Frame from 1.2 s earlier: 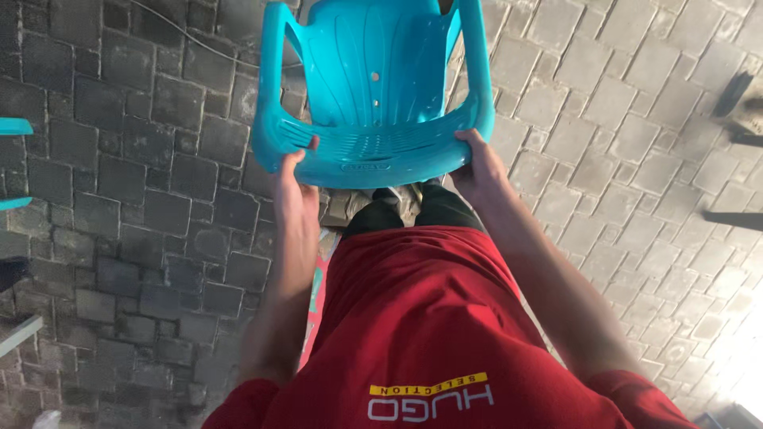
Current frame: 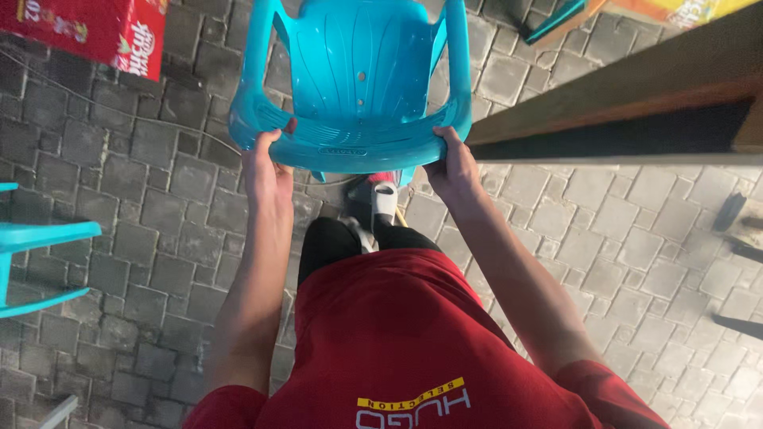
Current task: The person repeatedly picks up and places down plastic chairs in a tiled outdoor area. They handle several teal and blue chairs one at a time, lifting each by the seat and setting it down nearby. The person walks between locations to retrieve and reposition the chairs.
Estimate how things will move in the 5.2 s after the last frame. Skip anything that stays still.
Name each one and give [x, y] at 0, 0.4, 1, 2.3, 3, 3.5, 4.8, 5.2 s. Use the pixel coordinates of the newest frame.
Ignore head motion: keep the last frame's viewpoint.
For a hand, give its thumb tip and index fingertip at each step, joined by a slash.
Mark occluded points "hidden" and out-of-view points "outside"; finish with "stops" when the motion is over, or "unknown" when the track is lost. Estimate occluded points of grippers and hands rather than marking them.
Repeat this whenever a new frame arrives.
teal plastic armchair: [359, 88] [335, 6] outside outside outside outside outside outside
left hand: [276, 133]/[266, 115] [239, 38]/[236, 26] outside outside outside outside outside outside
right hand: [439, 130]/[431, 129] [413, 53]/[410, 58] outside outside outside outside outside outside

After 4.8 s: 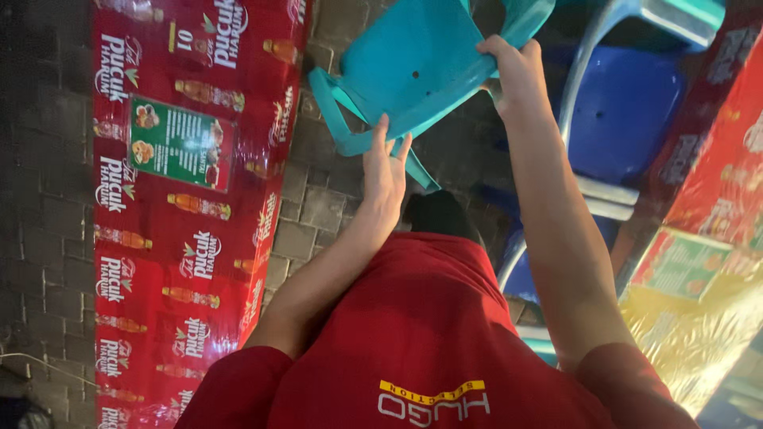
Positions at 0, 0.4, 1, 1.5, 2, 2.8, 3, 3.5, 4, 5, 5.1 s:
teal plastic armchair: [420, 74] outside outside outside outside outside outside outside outside outside outside
left hand: [382, 120]/[382, 112] [427, 30]/[426, 26] outside outside outside outside outside outside outside outside outside
right hand: [485, 42]/[495, 36] outside outside unknown

